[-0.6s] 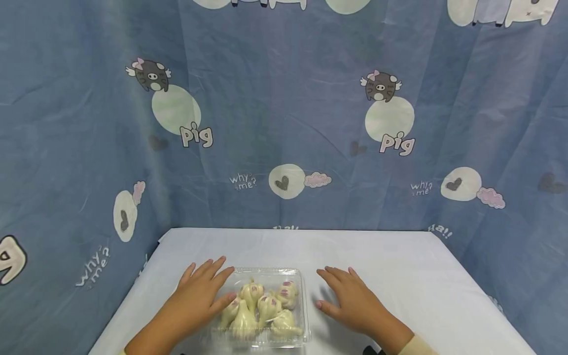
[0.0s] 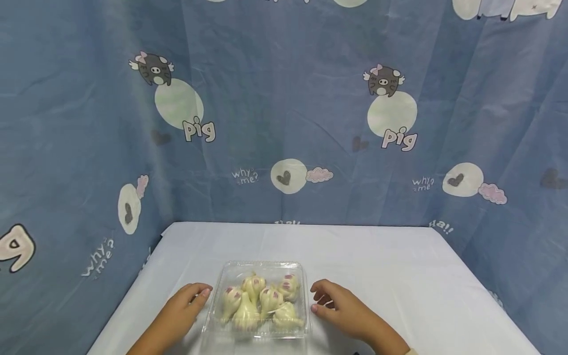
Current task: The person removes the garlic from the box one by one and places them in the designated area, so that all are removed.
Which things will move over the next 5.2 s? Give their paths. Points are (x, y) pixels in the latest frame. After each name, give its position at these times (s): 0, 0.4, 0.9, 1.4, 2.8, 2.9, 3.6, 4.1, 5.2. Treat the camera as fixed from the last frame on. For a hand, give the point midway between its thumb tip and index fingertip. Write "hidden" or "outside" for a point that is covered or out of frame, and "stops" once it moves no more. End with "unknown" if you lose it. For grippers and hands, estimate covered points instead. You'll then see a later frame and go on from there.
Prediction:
clear plastic clamshell box: (259, 301) (259, 301) (259, 301) (259, 299) (258, 295) (258, 294) (256, 289) (259, 281) (261, 276)
left hand: (206, 287) (199, 305) (199, 324) (201, 326) (201, 294) (203, 293) (207, 296) stops
right hand: (302, 297) (300, 315) (299, 329) (295, 332) (299, 314) (300, 311) (303, 277) (303, 254) (300, 242)

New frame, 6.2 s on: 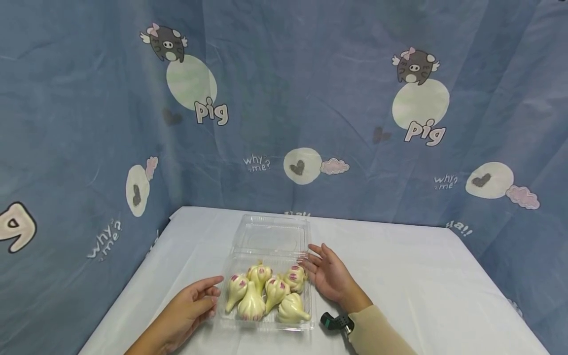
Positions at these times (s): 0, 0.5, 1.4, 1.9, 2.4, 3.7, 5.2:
right hand: (306, 243) (310, 243) (311, 245) (288, 272) (277, 292) (277, 306) (280, 297)

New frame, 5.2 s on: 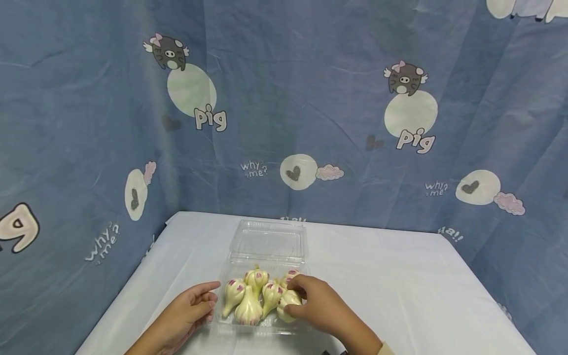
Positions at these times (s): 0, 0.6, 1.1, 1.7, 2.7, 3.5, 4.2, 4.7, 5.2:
purple-marked garlic bulb: (288, 305) (292, 295) (292, 288) (299, 277) (317, 268) (332, 269) (345, 271) (356, 270) (361, 273)
right hand: (276, 300) (281, 287) (281, 281) (292, 269) (310, 260) (325, 261) (338, 261) (349, 260) (355, 266)

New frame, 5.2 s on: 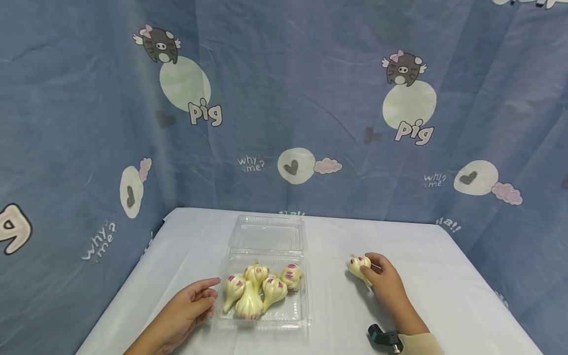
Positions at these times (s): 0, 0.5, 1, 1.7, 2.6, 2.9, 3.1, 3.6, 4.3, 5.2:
right hand: (353, 259) (357, 261) (359, 262) (359, 263) (362, 261) (370, 257) (371, 255) (367, 254) (360, 251) (310, 265)

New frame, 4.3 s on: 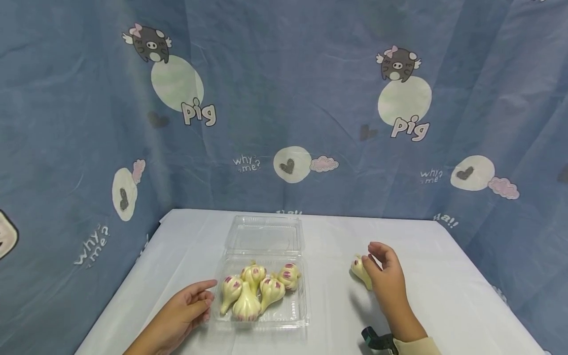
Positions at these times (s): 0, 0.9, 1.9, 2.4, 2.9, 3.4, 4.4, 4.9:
right hand: (357, 249) (307, 264) (284, 263) (276, 263) (268, 267) stops

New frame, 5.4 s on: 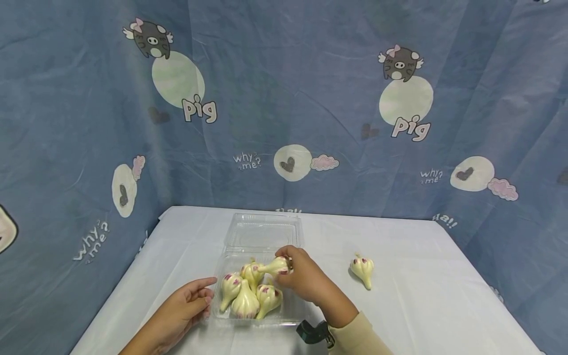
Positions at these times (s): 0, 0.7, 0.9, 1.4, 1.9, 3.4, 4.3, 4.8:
purple-marked garlic bulb: (280, 266) (281, 264) (281, 263) (285, 261) (291, 262) (319, 261) (334, 263) (344, 260)
right hand: (267, 267) (270, 263) (271, 262) (274, 258) (280, 258) (306, 258) (322, 260) (332, 258)

